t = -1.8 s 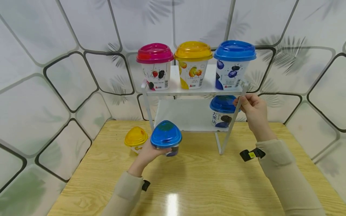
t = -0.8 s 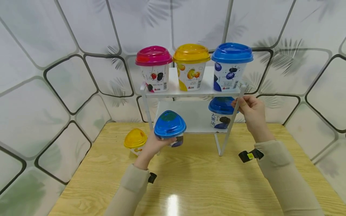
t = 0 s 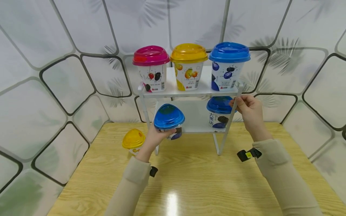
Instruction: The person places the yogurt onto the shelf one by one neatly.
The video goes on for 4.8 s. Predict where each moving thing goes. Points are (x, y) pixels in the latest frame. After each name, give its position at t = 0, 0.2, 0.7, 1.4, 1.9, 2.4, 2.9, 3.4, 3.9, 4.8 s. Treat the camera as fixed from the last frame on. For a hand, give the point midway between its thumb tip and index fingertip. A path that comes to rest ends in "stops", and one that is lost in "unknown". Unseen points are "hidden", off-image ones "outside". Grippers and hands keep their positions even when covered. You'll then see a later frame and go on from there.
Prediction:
blue-lidded yogurt cup: (169, 121) (170, 121) (172, 118) (175, 116) (180, 114) (186, 114) (189, 113) (192, 113) stops
left hand: (171, 121) (171, 120) (171, 117) (173, 116) (177, 114) (183, 113) (186, 113) stops

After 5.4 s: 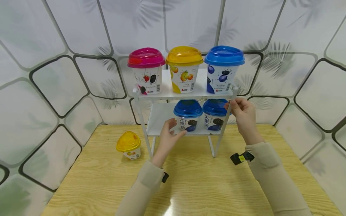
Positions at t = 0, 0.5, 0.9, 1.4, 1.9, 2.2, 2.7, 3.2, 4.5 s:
left hand: (180, 124) (180, 131) (181, 137) (176, 140) (166, 143) (161, 146) (152, 147) (144, 146) (133, 137)

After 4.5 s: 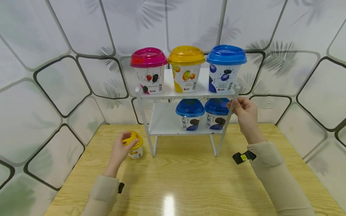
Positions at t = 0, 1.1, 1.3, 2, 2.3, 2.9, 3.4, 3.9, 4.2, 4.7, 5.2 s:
yellow-lidded yogurt cup: (133, 145) (133, 145) (132, 144) (132, 144) (132, 144) (127, 144) (125, 144) (130, 143) (132, 142) (138, 142) (145, 140)
left hand: (135, 136) (124, 143) (128, 145) (134, 143) (135, 143) (129, 144) (129, 147) (134, 146) (136, 145) (142, 145) (149, 143)

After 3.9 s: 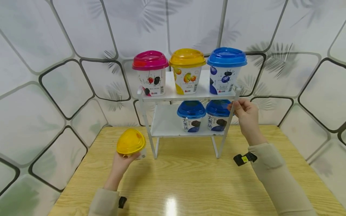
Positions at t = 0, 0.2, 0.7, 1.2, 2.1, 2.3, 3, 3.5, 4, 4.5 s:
yellow-lidded yogurt cup: (132, 144) (134, 143) (140, 143) (147, 141) (160, 129) (162, 126) (163, 122) (163, 120) (162, 118) hidden
left hand: (136, 147) (138, 147) (144, 147) (151, 145) (164, 132) (166, 129) (163, 127) (162, 129) (159, 128) unknown

